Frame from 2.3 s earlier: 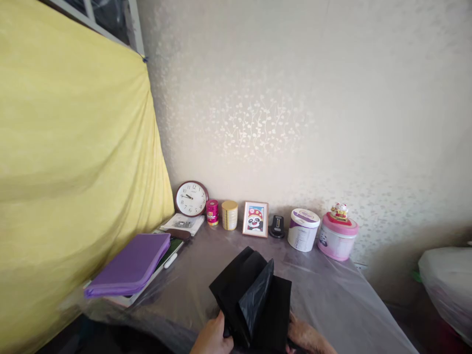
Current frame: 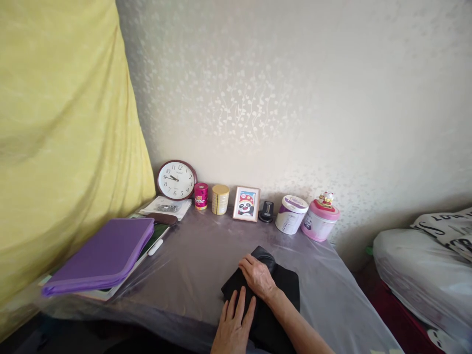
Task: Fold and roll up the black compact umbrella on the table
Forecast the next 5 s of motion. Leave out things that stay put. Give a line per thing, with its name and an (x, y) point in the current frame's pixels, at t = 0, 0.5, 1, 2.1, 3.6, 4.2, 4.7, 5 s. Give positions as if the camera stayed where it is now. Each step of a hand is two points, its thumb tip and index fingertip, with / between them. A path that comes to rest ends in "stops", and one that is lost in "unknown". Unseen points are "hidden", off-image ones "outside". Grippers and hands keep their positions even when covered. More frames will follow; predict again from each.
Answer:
left hand: (235, 327)/(253, 298) (235, 324)/(254, 299) (234, 336)/(252, 297) (237, 333)/(244, 299) (241, 327)/(252, 293) (246, 345)/(248, 292) (237, 343)/(247, 292) (237, 344)/(246, 291)
right hand: (241, 266)/(238, 268) (248, 263)/(245, 266) (274, 249)/(271, 251) (255, 263)/(253, 255) (246, 270)/(239, 271) (262, 246)/(258, 249) (293, 286)/(289, 288) (285, 282)/(282, 283)

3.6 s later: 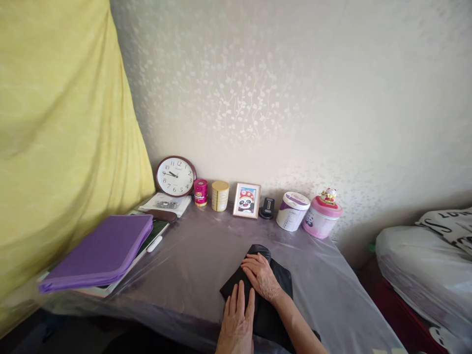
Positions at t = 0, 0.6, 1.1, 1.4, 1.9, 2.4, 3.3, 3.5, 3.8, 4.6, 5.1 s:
left hand: (241, 324)/(252, 291) (246, 342)/(248, 289) (237, 342)/(247, 290) (236, 342)/(246, 289) (240, 345)/(245, 292) (236, 337)/(237, 299) (248, 314)/(251, 287) (249, 316)/(251, 288) (250, 318)/(249, 287) (247, 313)/(248, 286) (247, 313)/(246, 286)
right hand: (246, 267)/(239, 268) (262, 243)/(259, 246) (294, 284)/(290, 286) (286, 281)/(283, 281) (258, 256)/(256, 254) (250, 258)/(251, 252) (246, 273)/(240, 272) (248, 261)/(242, 261) (252, 247)/(248, 252) (290, 283)/(285, 284) (286, 278)/(283, 286)

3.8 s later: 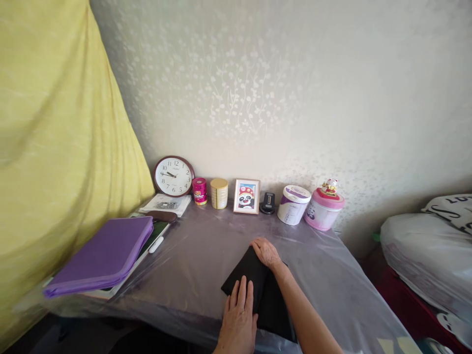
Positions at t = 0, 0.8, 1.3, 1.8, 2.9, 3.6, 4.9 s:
black compact umbrella: (258, 287) (260, 287) (260, 285) (258, 286) (254, 285) (253, 283) (265, 274)
left hand: (253, 312)/(251, 282) (249, 308)/(250, 281) (250, 307)/(248, 281) (248, 309)/(248, 281) (255, 313)/(260, 299) (239, 334)/(246, 284) (227, 325)/(231, 264)
right hand: (253, 243)/(249, 247) (292, 276)/(287, 278) (288, 271)/(285, 280) (278, 254)/(274, 254) (246, 252)/(242, 258) (251, 256)/(244, 255) unknown

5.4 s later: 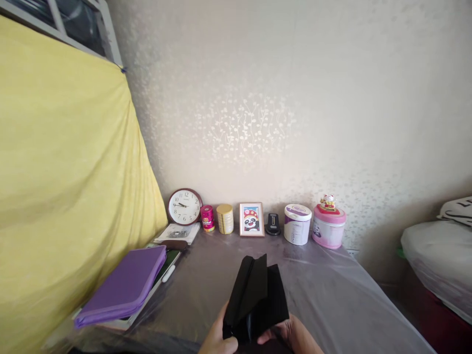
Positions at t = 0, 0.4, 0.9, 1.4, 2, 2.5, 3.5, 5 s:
black compact umbrella: (254, 299) (262, 303) (263, 305) (261, 306) stops
left hand: (235, 344)/(234, 298) (241, 353)/(234, 303) outside/(238, 302) outside/(239, 306) (242, 351)/(237, 317) outside/(253, 313) outside/(248, 308) outside/(247, 323)

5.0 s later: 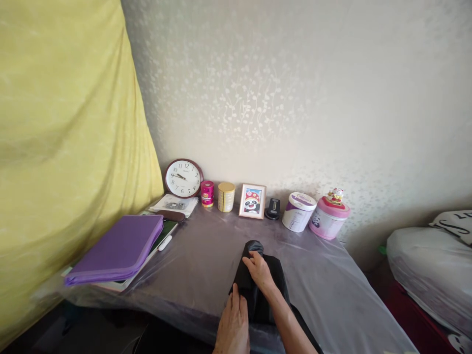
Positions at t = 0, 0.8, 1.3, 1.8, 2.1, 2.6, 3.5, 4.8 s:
left hand: (238, 333)/(242, 296) (245, 325)/(252, 287) (242, 323)/(250, 287) (236, 336)/(248, 285) (235, 330)/(247, 283) (236, 330)/(248, 283) (236, 333)/(246, 296) (251, 320)/(254, 294)
right hand: (245, 257)/(246, 254) (241, 266)/(236, 272) (246, 261)/(239, 262) (253, 240)/(249, 243) (285, 255)/(280, 258) (279, 273)/(277, 278) (251, 255)/(251, 250) (239, 262)/(234, 266)

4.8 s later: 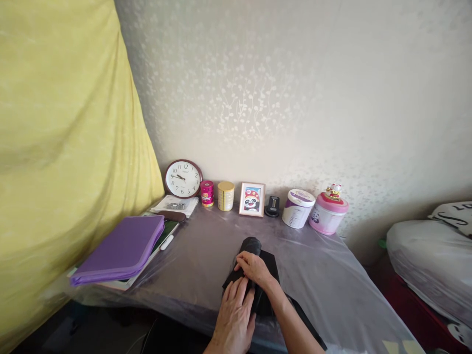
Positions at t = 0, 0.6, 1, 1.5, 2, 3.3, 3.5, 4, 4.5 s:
left hand: (252, 313)/(255, 289) (237, 324)/(244, 281) (234, 328)/(243, 280) (235, 322)/(244, 281) (233, 322)/(243, 280) (234, 320)/(236, 284) (235, 316)/(236, 277) (238, 313)/(245, 281) (233, 313)/(239, 282)
right hand: (239, 258)/(235, 263) (244, 265)/(237, 264) (245, 242)/(240, 245) (282, 254)/(277, 257) (271, 269)/(270, 269) (240, 259)/(237, 256) (239, 260)/(235, 259) (237, 262)/(232, 262) (241, 267)/(234, 266)

